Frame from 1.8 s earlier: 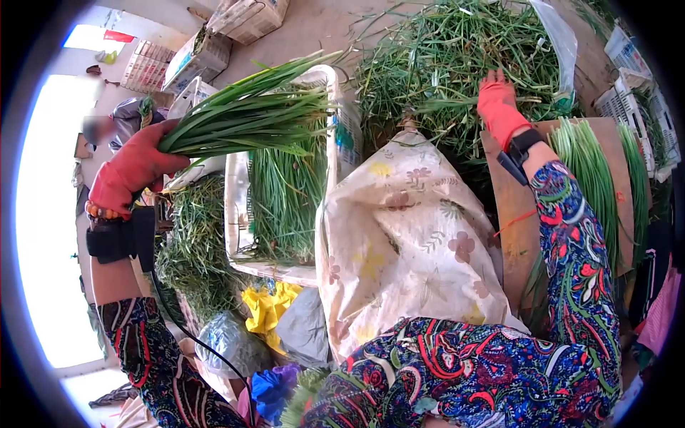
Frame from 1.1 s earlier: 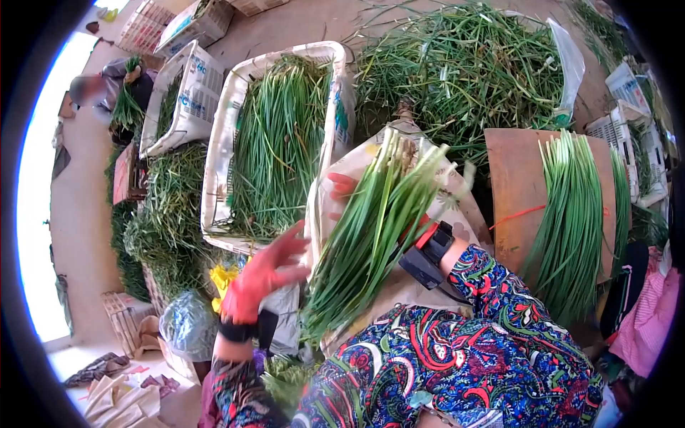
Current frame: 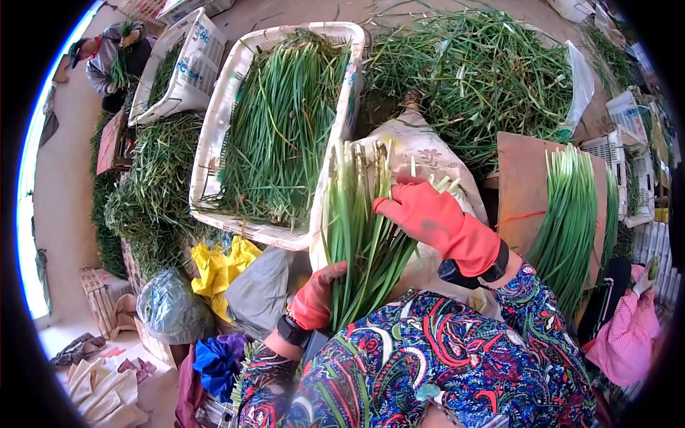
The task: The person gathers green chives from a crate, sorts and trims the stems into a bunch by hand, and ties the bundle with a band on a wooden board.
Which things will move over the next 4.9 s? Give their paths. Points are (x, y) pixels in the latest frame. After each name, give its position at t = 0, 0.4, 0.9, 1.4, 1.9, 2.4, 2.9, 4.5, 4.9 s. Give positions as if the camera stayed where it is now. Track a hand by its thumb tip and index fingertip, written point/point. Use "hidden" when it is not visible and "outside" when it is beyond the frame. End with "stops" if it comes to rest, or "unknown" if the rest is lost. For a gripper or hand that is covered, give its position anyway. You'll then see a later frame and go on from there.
bunch of green chives: (364, 241) (368, 238) (376, 231) (382, 230) (368, 231) (371, 228) (363, 228) (373, 236) (378, 238)
left hand: (340, 267)/(358, 266) (351, 275)/(365, 259) (370, 285)/(374, 253) (368, 284)/(373, 256) (343, 272)/(369, 263) (350, 284)/(375, 266) (348, 293)/(354, 268) (358, 294)/(365, 269) (368, 293)/(372, 270)
right hand: (378, 214)/(385, 210) (387, 215)/(392, 215) (418, 195)/(409, 191) (415, 154)/(414, 166) (451, 165)/(427, 190) (415, 128)/(404, 138) (419, 147)/(419, 164) (477, 91)/(462, 87) (397, 209)/(395, 211)

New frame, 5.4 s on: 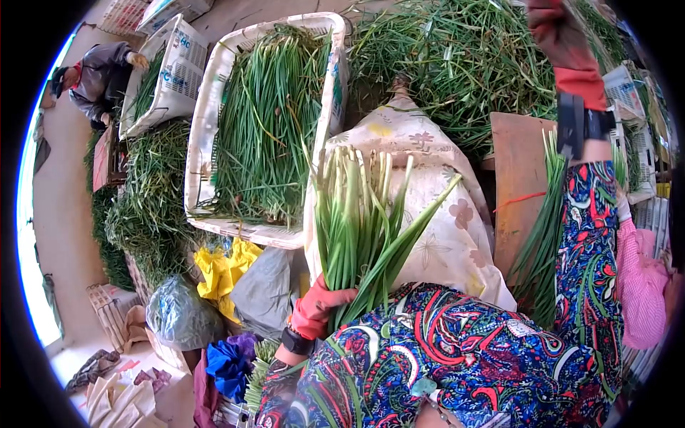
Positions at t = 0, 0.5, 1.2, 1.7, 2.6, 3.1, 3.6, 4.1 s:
bunch of green chives: (359, 238) (356, 245) (378, 244) (382, 244) (386, 246) (391, 246) (368, 240) (359, 245)
left hand: (354, 297)/(356, 269) (327, 281)/(342, 275) (363, 292)/(369, 266) (374, 289)/(376, 260) (375, 296)/(377, 267) (375, 298)/(377, 265) (329, 269)/(348, 269) (339, 288)/(340, 268)
right hand: (485, 13)/(463, 8) (371, 175)/(348, 163) (375, 189)/(383, 178) (387, 156)/(369, 133) (437, 95)/(423, 76) (393, 109)/(385, 124) (438, 125)/(415, 112) (383, 203)/(370, 197)

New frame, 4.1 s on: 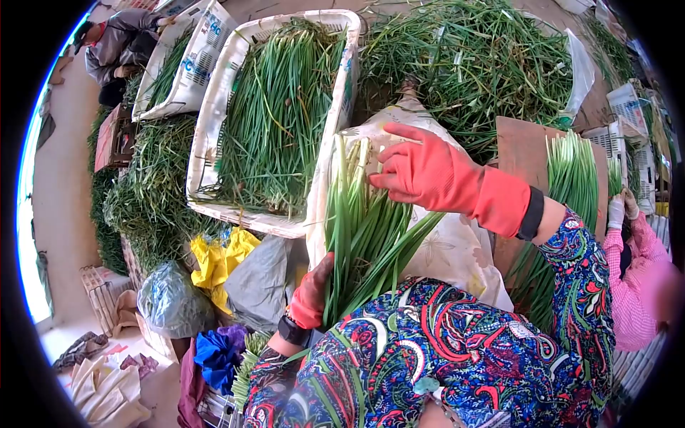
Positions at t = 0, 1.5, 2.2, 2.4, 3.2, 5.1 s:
bunch of green chives: (364, 233) (380, 231) (388, 241) (389, 241) (371, 233) (359, 229)
left hand: (341, 275)/(343, 256) (363, 279)/(365, 252) (374, 279)/(377, 255) (373, 281)/(375, 252) (336, 259)/(354, 261) (352, 298)/(358, 262)
right hand: (392, 190)/(380, 183) (454, 48)/(452, 47) (396, 195)/(395, 193) (391, 186)/(393, 187) (396, 192)/(388, 183) (428, 45)/(421, 63)

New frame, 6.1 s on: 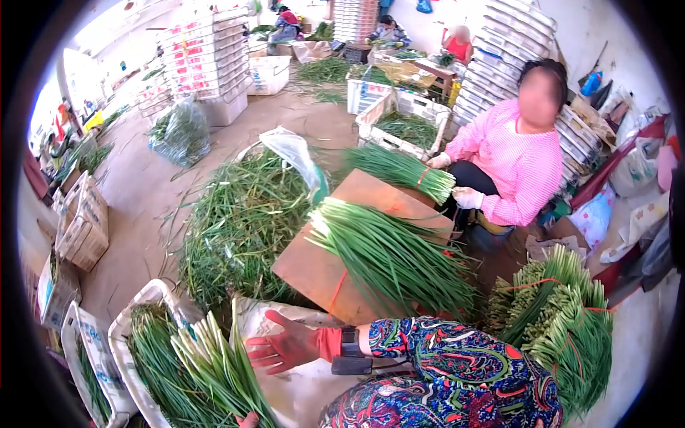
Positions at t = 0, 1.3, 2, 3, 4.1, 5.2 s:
bunch of green chives: (219, 374) (261, 412) (210, 329) (210, 378) (222, 391) (217, 393)
left hand: (272, 393)/(258, 376) (236, 391)/(244, 392) (189, 379)/(140, 357) (227, 402)/(244, 378) outside outside
right hand: (268, 313)/(248, 344) (192, 384)/(174, 352) (160, 269)/(154, 267) outside (213, 354)/(215, 362) (230, 352)/(206, 316)

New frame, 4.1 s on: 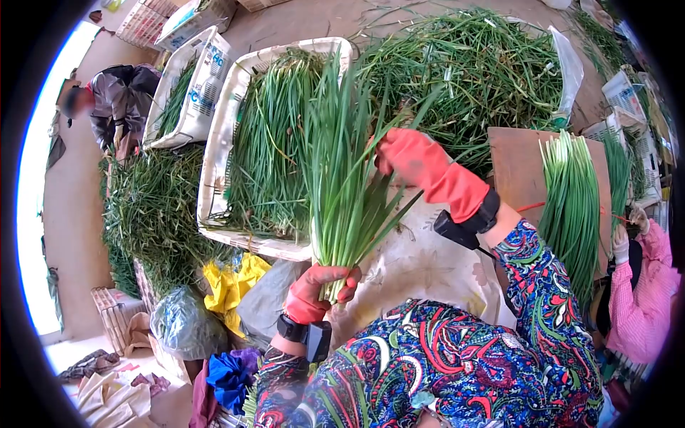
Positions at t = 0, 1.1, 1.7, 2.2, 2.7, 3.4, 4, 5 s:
bunch of green chives: (345, 187) (328, 182) (295, 164) (360, 159) (337, 196) (332, 236) (336, 251) (348, 189)
left hand: (340, 269)/(352, 273) (314, 291)/(322, 286) (293, 259)/(292, 259) (275, 202)/(284, 167) (260, 244)/(259, 209) (236, 267)/(238, 247) (232, 272)/(238, 255) (171, 228)/(157, 208)
right hand: (377, 144)/(368, 153) (390, 157)/(391, 103) (470, 81)/(482, 65) (306, 277)/(273, 257) (461, 174)/(460, 159) (451, 92)/(433, 93) (434, 169)/(428, 149) (369, 226)/(352, 211)

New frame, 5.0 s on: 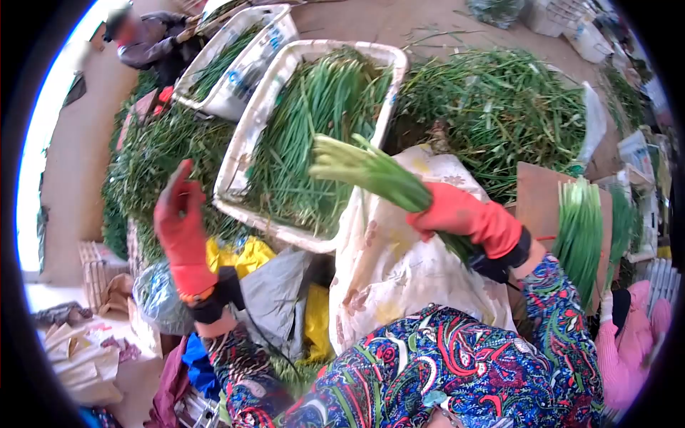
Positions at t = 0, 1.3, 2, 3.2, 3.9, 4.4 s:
bunch of green chives: (398, 187) (520, 282) (521, 269) (507, 268) (517, 268) (519, 264)
left hand: (206, 185)/(197, 159) (501, 223)/(520, 196) (514, 223)/(536, 185) (495, 226)/(498, 215) (411, 103)/(413, 99) (506, 241)/(507, 230)
right hand: (413, 225)/(397, 208) (521, 307)/(500, 316) (521, 294)/(497, 297) (501, 300)/(481, 285) (514, 298)/(502, 307) (511, 288)/(495, 284)

